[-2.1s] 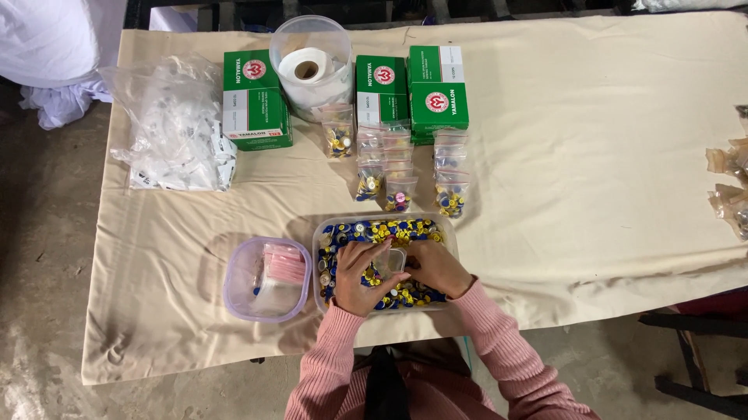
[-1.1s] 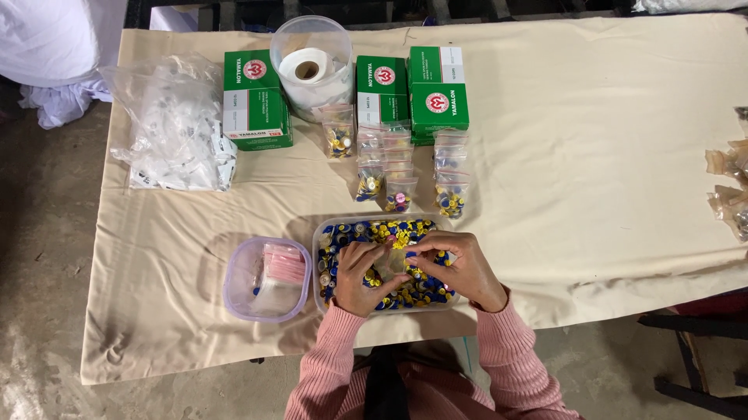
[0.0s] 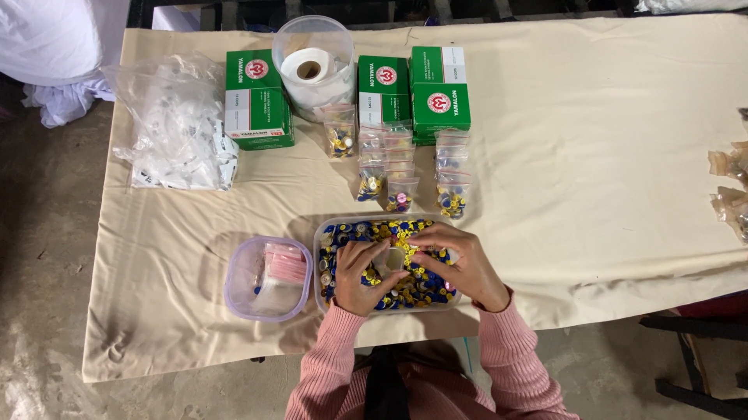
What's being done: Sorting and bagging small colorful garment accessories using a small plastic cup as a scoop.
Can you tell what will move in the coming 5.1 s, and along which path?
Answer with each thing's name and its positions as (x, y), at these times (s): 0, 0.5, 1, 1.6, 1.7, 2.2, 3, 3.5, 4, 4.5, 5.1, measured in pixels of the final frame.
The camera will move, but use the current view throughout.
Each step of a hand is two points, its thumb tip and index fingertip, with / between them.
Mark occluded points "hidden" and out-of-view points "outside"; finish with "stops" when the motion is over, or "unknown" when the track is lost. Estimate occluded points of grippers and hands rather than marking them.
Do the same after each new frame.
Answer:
right hand: (412, 257)/(404, 244) (414, 274)/(415, 266) (416, 253)/(410, 244) (406, 256)/(401, 244) (407, 255)/(402, 244) (407, 258)/(404, 250) (419, 254)/(414, 248) (409, 274)/(406, 268) (416, 252)/(413, 248) (410, 246)/(404, 241) (410, 249)/(401, 243)

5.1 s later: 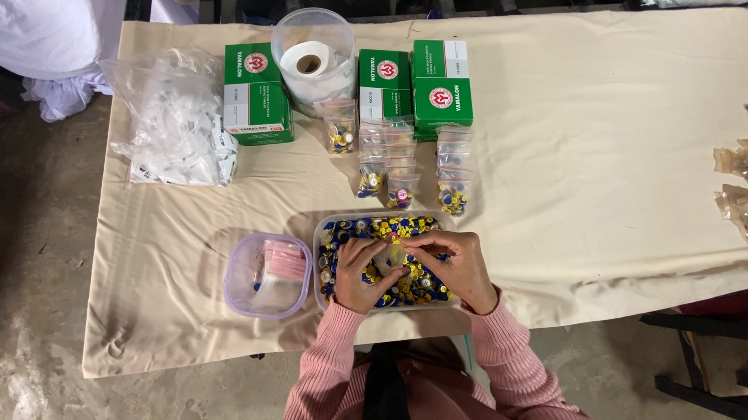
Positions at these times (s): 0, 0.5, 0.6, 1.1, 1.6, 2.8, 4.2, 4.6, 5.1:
right hand: (410, 246)/(401, 241) (412, 249)/(395, 242) (411, 249)/(392, 242) (417, 252)/(410, 252) (402, 268)/(404, 268) (411, 261)/(408, 256) (412, 248)/(406, 238) (417, 279)/(416, 271) (413, 268)/(414, 264)

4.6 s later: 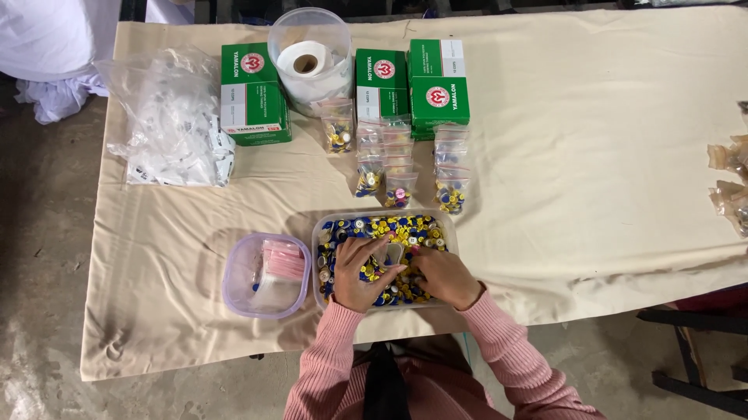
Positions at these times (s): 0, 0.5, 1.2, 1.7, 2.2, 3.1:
small pale shiny button: hidden hidden (411, 259) (398, 274) (398, 274) hidden
right hand: (415, 278)/(415, 270) (412, 267)/(412, 263) (410, 263)/(402, 252) (401, 260)/(397, 253) (403, 250)/(397, 247) (396, 267)/(397, 264)

